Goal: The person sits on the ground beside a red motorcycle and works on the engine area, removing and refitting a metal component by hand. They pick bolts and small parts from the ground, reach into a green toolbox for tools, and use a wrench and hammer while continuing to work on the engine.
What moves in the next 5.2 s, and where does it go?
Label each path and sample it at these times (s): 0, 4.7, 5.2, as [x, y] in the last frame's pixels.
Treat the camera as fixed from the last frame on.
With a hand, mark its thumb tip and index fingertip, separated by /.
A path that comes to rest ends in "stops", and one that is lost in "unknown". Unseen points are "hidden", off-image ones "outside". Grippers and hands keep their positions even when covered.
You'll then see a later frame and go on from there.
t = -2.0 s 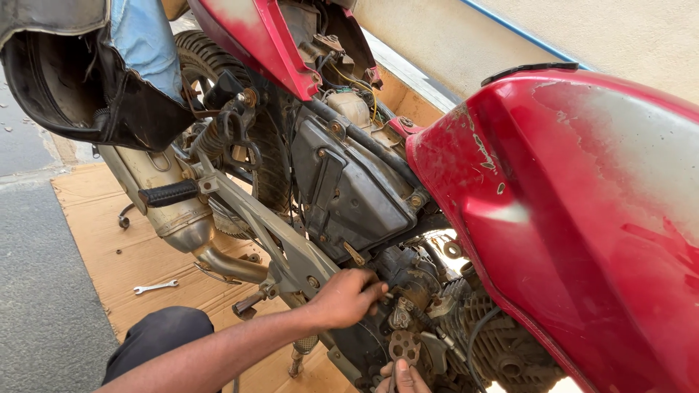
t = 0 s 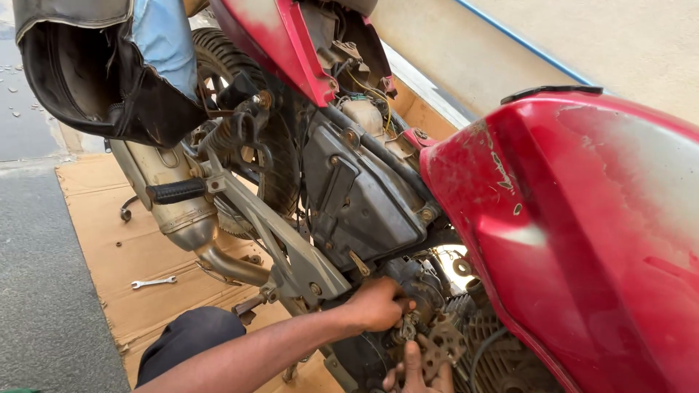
left hand: [415, 305]/[406, 315] [403, 324]/[409, 315] [425, 319]/[425, 312]

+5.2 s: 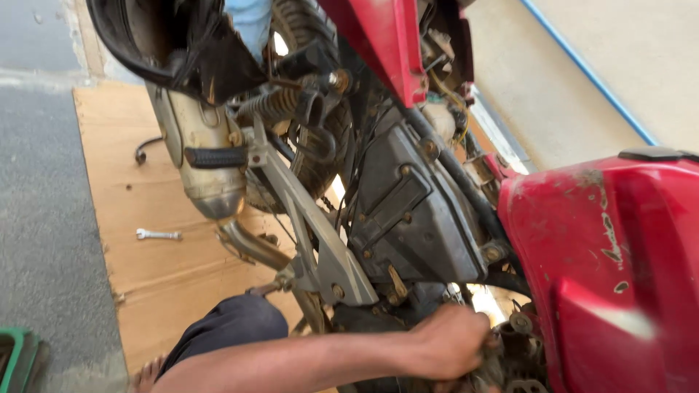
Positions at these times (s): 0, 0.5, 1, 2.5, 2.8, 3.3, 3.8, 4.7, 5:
left hand: [465, 356]/[464, 347] [439, 352]/[440, 345] [352, 372]/[361, 366] outside/[265, 392] [258, 373]/[260, 373] [256, 376]/[256, 372] [282, 377]/[281, 375] [284, 384]/[287, 381] [294, 375]/[295, 369]

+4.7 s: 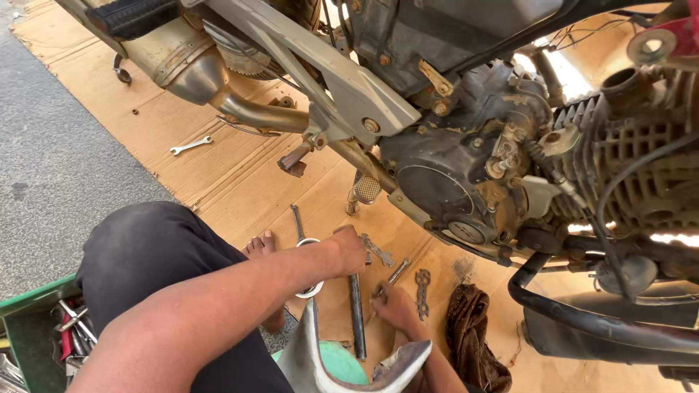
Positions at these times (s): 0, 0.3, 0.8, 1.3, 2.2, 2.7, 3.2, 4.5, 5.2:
flat grey multi-jaw spanner: [377, 250] [368, 255] [373, 249] [410, 278] hidden hidden hidden [384, 245] [384, 245]
left hand: [340, 266]/[342, 263] [346, 256]/[346, 251] [348, 246]/[343, 241] [395, 291]/[392, 268] [384, 243]/[382, 237] [381, 238]/[381, 230] [376, 246]/[376, 236] [352, 250]/[355, 241] [311, 263]/[309, 260]
right hand: [372, 299]/[377, 292] [366, 270]/[369, 264] [377, 253]/[381, 240] [406, 287]/[401, 277] [385, 259]/[391, 253] [373, 242]/[381, 225] [322, 197]/[324, 178] [372, 274]/[373, 262] [473, 328]/[465, 302]

